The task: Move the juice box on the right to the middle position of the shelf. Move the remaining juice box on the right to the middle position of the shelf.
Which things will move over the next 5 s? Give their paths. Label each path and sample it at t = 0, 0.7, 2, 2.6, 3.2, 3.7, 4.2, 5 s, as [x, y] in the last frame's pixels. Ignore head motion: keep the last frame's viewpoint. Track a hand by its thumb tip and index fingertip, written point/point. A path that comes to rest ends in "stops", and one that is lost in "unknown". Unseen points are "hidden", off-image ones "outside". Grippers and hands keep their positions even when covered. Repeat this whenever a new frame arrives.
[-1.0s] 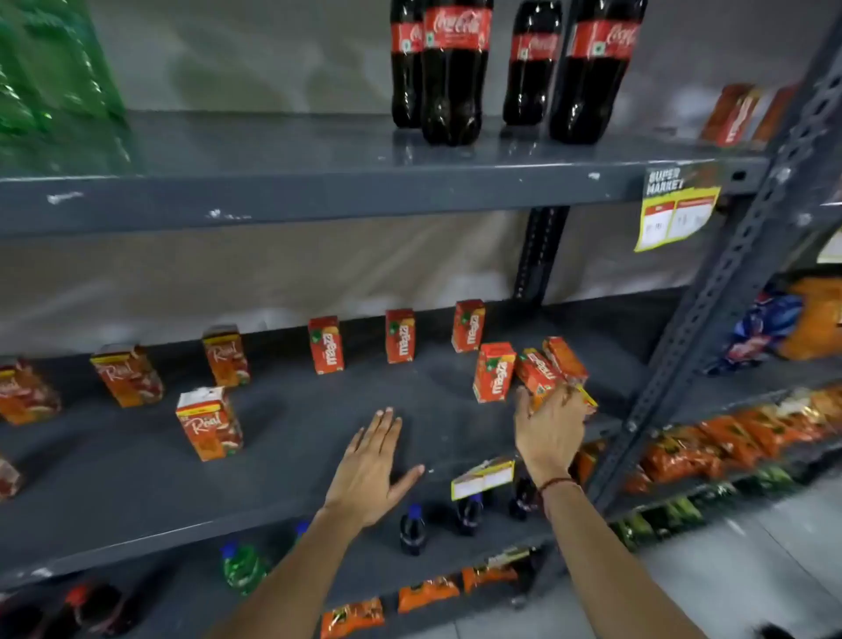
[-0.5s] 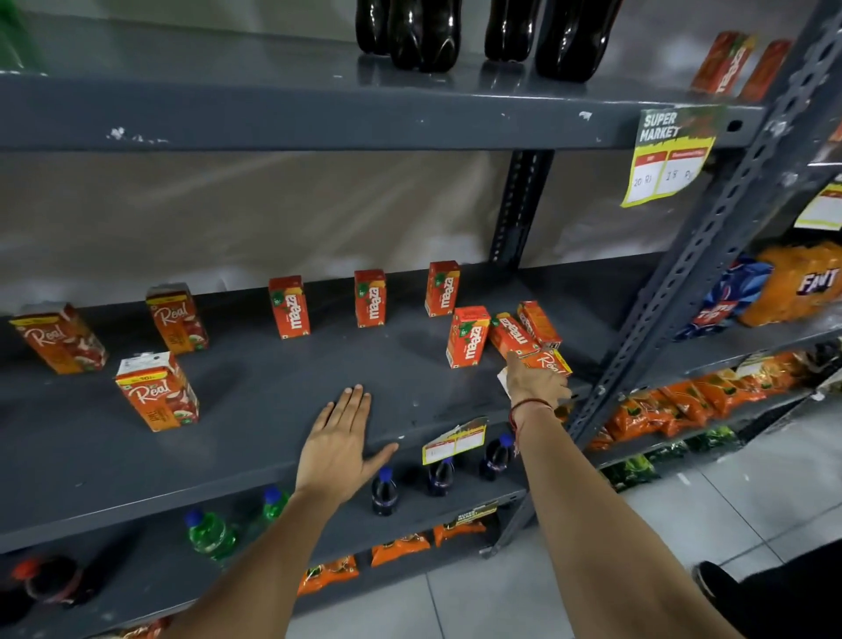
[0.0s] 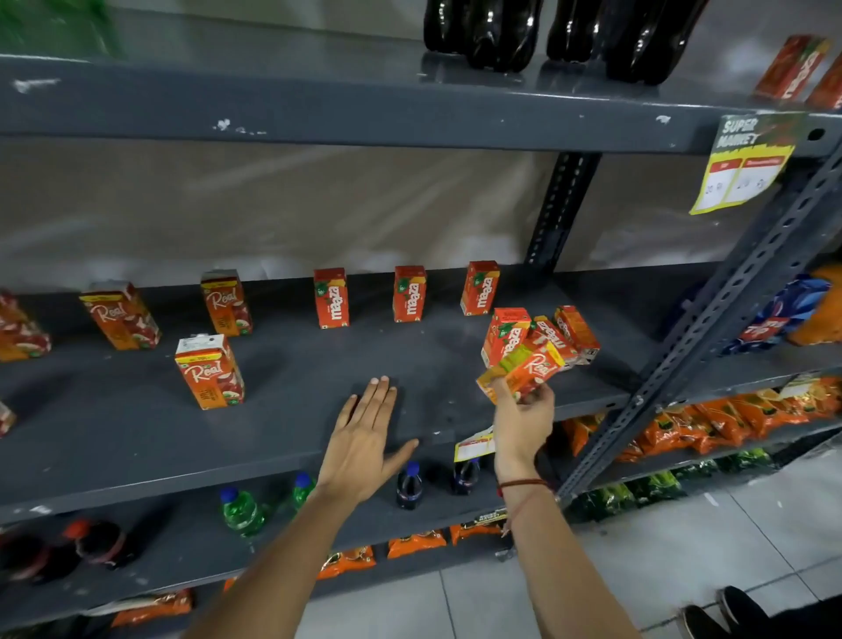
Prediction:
orange Real juice box: [522, 370] [104, 379] [93, 382] stops
red Maaza juice box: [551, 339] [551, 339] [551, 339] [545, 341] [466, 335] [440, 340] stops
red Maaza juice box: [576, 333] [576, 333] [576, 333] [576, 333] [576, 333] [576, 333] [570, 326] [503, 353]
left hand: [416, 428]/[385, 394] [113, 490]/[72, 457] [363, 427]/[345, 393] [431, 431]/[391, 375] [433, 431]/[392, 379] [433, 430]/[390, 379] [433, 430]/[391, 380] [390, 434]/[348, 389]
right hand: [489, 379]/[517, 377] [68, 424]/[128, 385] [437, 373]/[442, 372] [530, 349]/[554, 355] [436, 343]/[463, 335] [440, 363]/[469, 353] [564, 345]/[591, 336] [472, 374]/[487, 352]

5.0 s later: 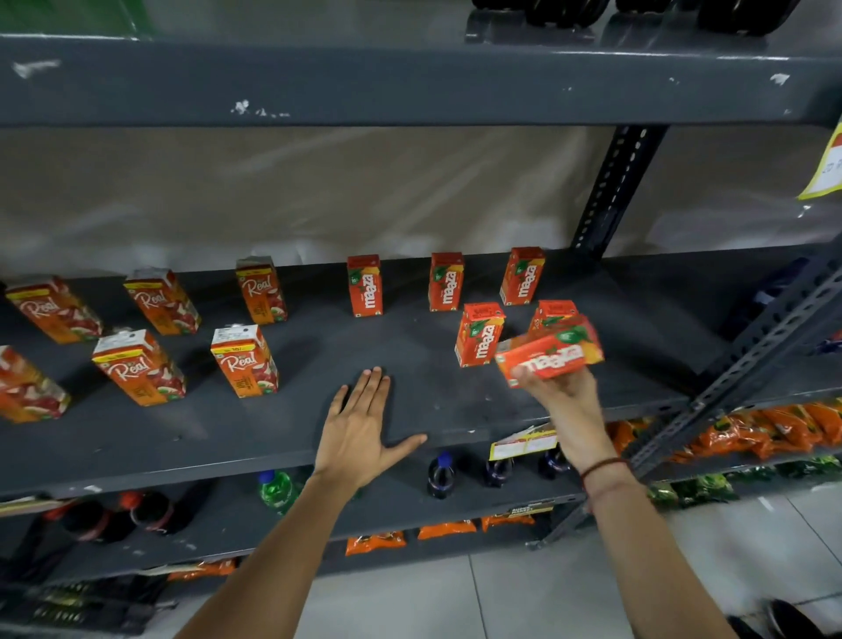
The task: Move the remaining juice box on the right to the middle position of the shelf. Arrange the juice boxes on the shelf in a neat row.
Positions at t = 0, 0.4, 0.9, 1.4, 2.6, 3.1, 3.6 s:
red Maaza juice box: [479, 335] [479, 335] [479, 335] [476, 335] [466, 341] stops
red Maaza juice box: [549, 352] [386, 334] [380, 341] [378, 343] stops
left hand: [423, 431]/[381, 381] [393, 435]/[350, 392] [381, 403]/[341, 380] [404, 372]/[373, 376] [395, 391]/[355, 368] [182, 401]/[88, 399] [182, 402]/[154, 403]
right hand: [513, 374]/[530, 351] [378, 364]/[389, 326] [459, 371]/[473, 361] [454, 357]/[486, 351] [442, 373]/[476, 364] [229, 415]/[294, 375] [230, 391]/[268, 380]

